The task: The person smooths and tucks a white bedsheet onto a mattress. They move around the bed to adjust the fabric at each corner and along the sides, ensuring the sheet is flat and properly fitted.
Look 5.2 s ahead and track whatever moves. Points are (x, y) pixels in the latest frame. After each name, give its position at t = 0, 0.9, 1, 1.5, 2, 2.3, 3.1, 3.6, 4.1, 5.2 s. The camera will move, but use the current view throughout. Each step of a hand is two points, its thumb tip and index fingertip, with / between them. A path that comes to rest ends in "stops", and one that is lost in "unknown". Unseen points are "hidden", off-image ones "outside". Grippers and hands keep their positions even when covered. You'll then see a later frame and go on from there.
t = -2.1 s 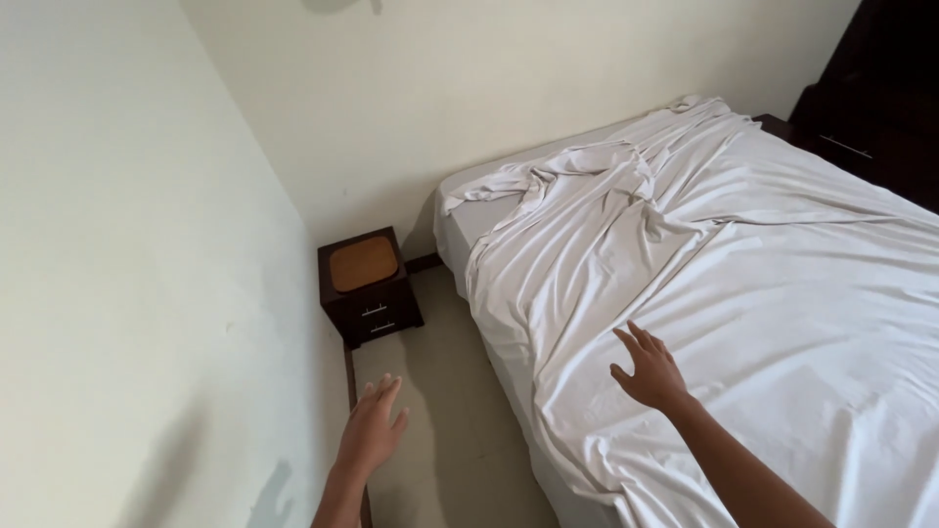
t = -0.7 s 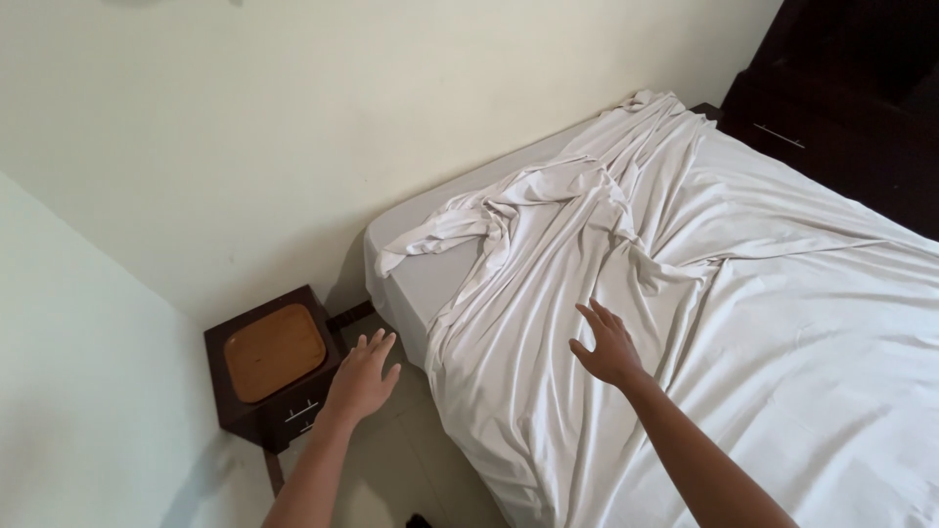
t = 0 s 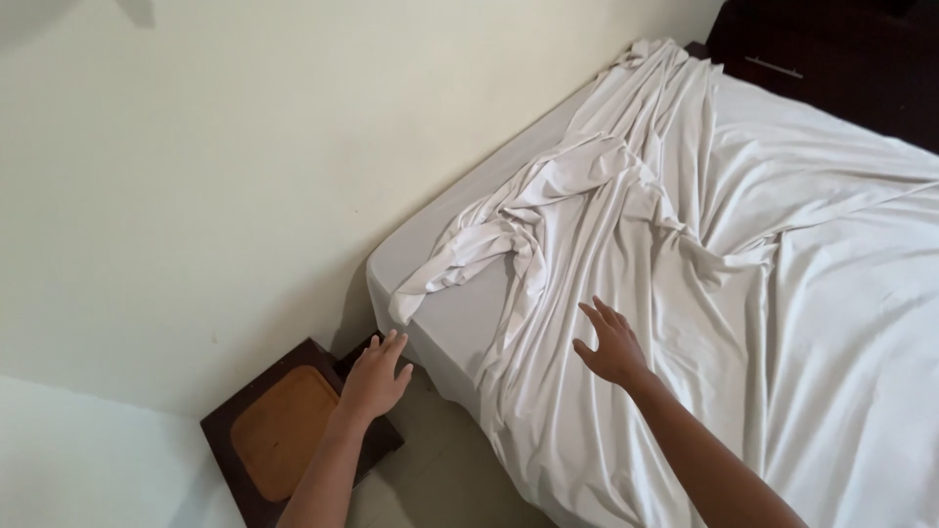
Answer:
white bedsheet: (712, 293) (712, 293) (712, 293) (663, 301) (670, 312) (664, 312) (644, 300) (654, 326) (638, 335) (648, 354)
left hand: (409, 366)/(401, 333) (476, 293)/(480, 262) (490, 296)/(493, 260) (513, 296)/(525, 256) (510, 281)/(518, 266) (488, 295)/(496, 280) (459, 326)/(467, 283) (488, 350)/(501, 312) (493, 349)/(510, 318) (448, 346)/(470, 322)
right hand: (576, 344)/(583, 303) (539, 301)/(560, 263) (535, 303)/(562, 264) (537, 300)/(561, 264) (555, 311)/(555, 277) (534, 334)/(534, 298) (486, 353)/(503, 303) (523, 377)/(549, 334) (532, 379)/(552, 340) (494, 401)/(505, 361)

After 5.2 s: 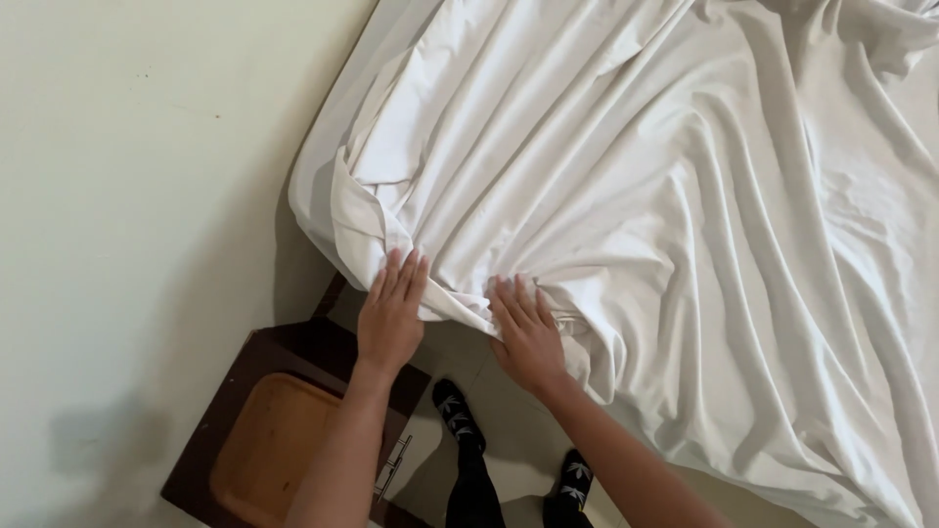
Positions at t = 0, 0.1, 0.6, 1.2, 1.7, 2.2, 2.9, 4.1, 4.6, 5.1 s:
white bedsheet: (668, 205) (663, 206) (631, 213) (621, 207) (654, 49) (654, 49) (654, 49) (654, 49) (654, 49) outside
left hand: (407, 301)/(422, 257) (425, 312)/(437, 262) (493, 322)/(495, 272) (451, 311)/(466, 279) (357, 398)/(352, 355) (298, 419)/(268, 369) (255, 242)/(232, 189) (305, 104)/(280, 76) (354, 42)/outside (411, 44)/(377, 4)
right hand: (495, 340)/(492, 290) (496, 351)/(504, 286) (527, 327)/(545, 276) (519, 321)/(509, 281) (464, 395)/(455, 339) (534, 371)/(530, 300) (533, 194)/(539, 114) (427, 25)/outside (424, 24)/outside (433, 23)/outside

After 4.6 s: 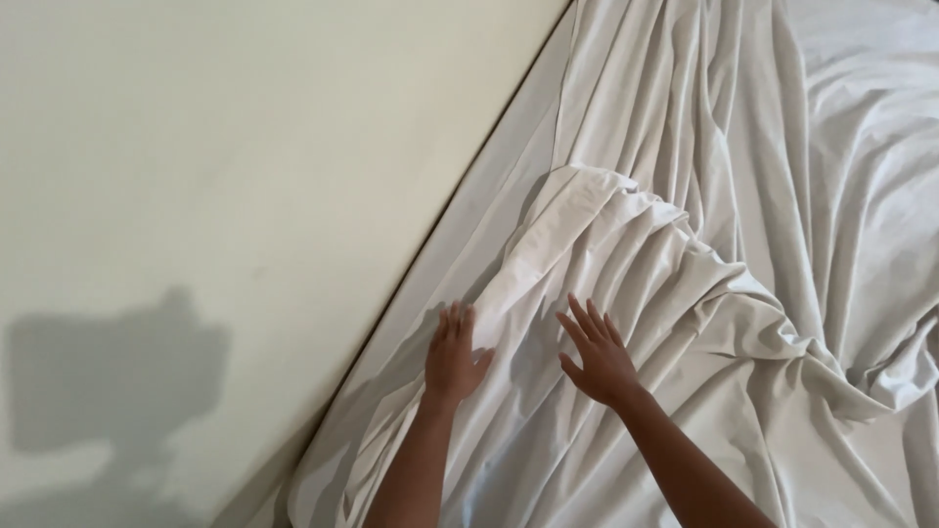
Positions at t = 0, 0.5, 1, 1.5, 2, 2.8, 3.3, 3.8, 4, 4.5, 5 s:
white bedsheet: (712, 293) (700, 315) (703, 325) (694, 341) (649, 330) (601, 363) (580, 390) (597, 445) (597, 451) (591, 459) (590, 472)
left hand: (490, 350)/(468, 306) (547, 381)/(525, 336) (531, 375)/(508, 336) (431, 368)/(414, 330) (441, 404)/(397, 370) (415, 408)/(375, 372) (405, 422)/(378, 385) (354, 503)/(334, 466) (368, 505)/(342, 466) (384, 516)/(350, 478) (354, 516)/(343, 484)
right hand: (559, 356)/(558, 311) (570, 361)/(552, 287) (552, 345)/(550, 293) (475, 346)/(467, 310) (459, 347)/(460, 299) (484, 401)/(481, 357) (486, 409)/(482, 368) (507, 441)/(520, 393) (501, 474)/(517, 423) (498, 507)/(510, 453) (501, 509)/(515, 459)

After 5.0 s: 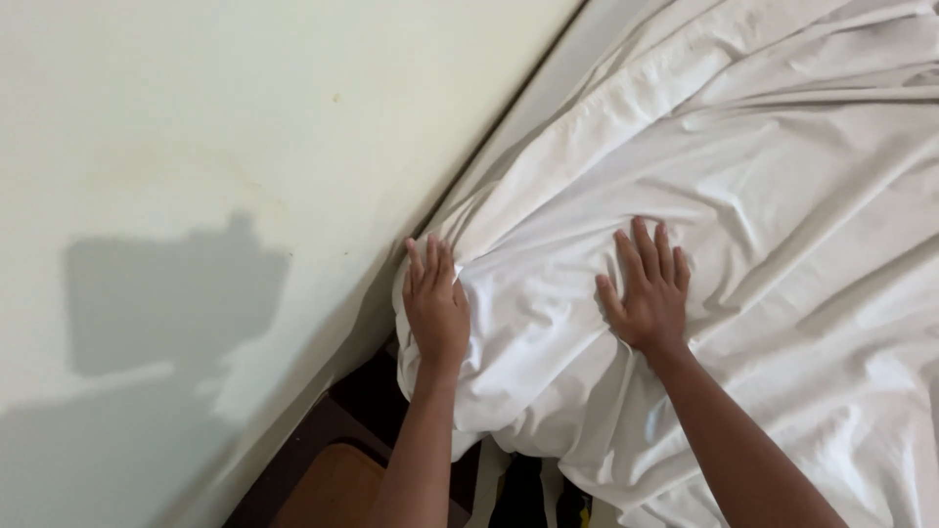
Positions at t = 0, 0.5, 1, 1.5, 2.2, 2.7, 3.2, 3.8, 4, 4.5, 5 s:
white bedsheet: (712, 242) (730, 269) (752, 272) (704, 251) (674, 242) (675, 245) (661, 258) (667, 256) (682, 271) (707, 288) (766, 300)
left hand: (454, 274)/(444, 242) (499, 337)/(525, 311) (469, 354)/(460, 312) (475, 366)/(453, 314) (437, 342)/(448, 307) (365, 366)/(371, 319) (394, 356)/(391, 316) (471, 400)/(472, 332) (476, 371)/(483, 328) (462, 356)/(480, 325) (482, 380)/(482, 338)
right hand: (602, 276)/(622, 232) (589, 278)/(613, 230) (567, 340)/(584, 282) (524, 319)/(535, 262) (524, 330)/(528, 280) (525, 323)/(526, 275) (487, 326)/(486, 276) (499, 378)/(522, 322) (504, 393)/(523, 340) (518, 375)/(522, 340) (579, 418)/(600, 364)

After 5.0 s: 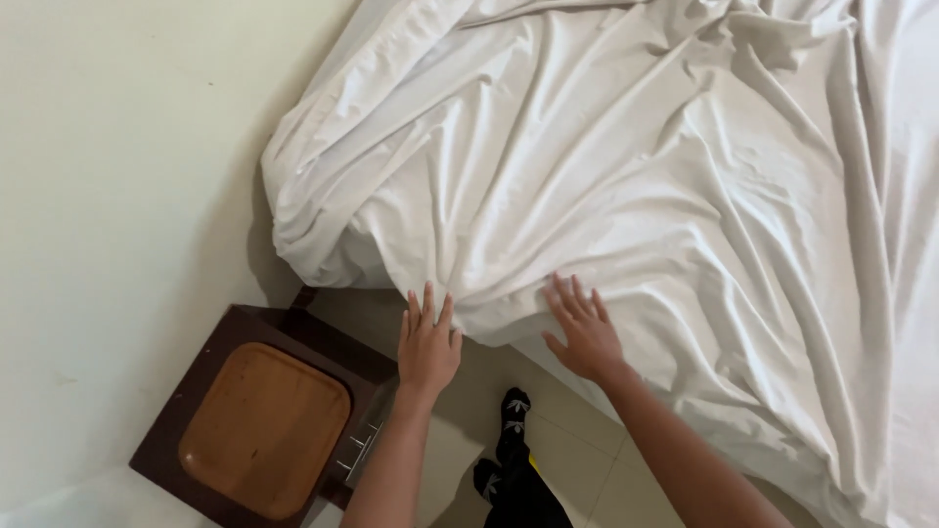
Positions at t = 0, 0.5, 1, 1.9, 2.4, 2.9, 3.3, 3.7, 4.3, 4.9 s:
white bedsheet: (638, 191) (659, 219) (672, 233) (744, 247) (816, 207) (833, 230) (835, 258) (873, 256) outside outside
left hand: (456, 328)/(446, 294) (595, 353)/(586, 305) (591, 323)/(593, 290) (648, 396)/(643, 349) (742, 356)/(748, 307) (766, 352)/(769, 316) (777, 368)/(780, 331) (787, 351)/(783, 324) (901, 494)/(882, 454) outside
right hand: (543, 335)/(545, 286) (624, 348)/(626, 312) (642, 328)/(635, 299) (685, 389)/(685, 348) (796, 404)/(810, 321) (811, 380)/(800, 344) (819, 390)/(803, 358) (842, 372)/(816, 344) outside outside

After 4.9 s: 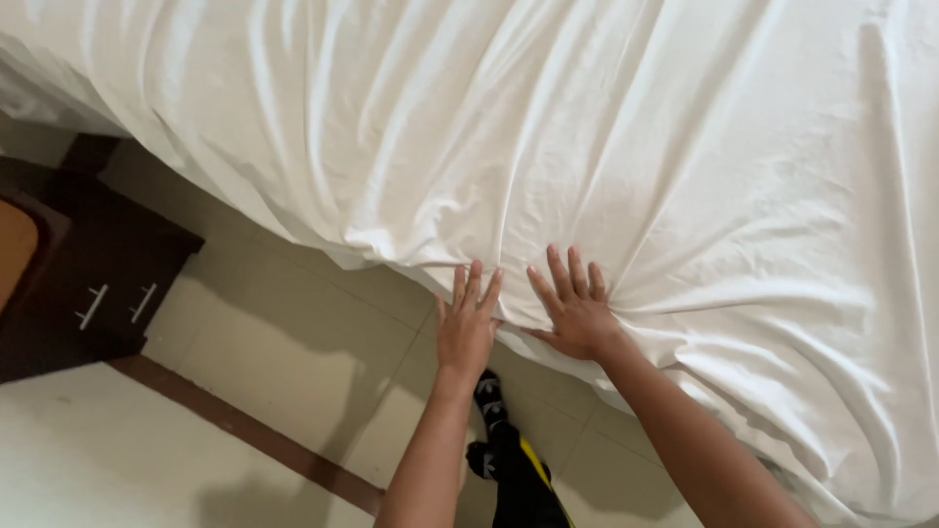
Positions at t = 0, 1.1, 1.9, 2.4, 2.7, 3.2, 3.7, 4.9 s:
white bedsheet: (587, 161) (614, 168) (760, 213) (763, 235) (754, 264) (787, 353) (840, 418) (901, 402)
left hand: (499, 325)/(498, 272) (494, 316)/(497, 290) (607, 361)/(623, 298) (610, 353)/(632, 287) (609, 355)/(629, 290) (597, 460)/(599, 409) (707, 497)/(687, 450) (769, 432)/(768, 397)
right hand: (524, 333)/(531, 268) (522, 313)/(507, 285) (666, 371)/(669, 312) (677, 363)/(676, 302) (677, 354)/(667, 303) (673, 451)/(637, 419) (746, 510)/(753, 437) (805, 451)/(799, 396)

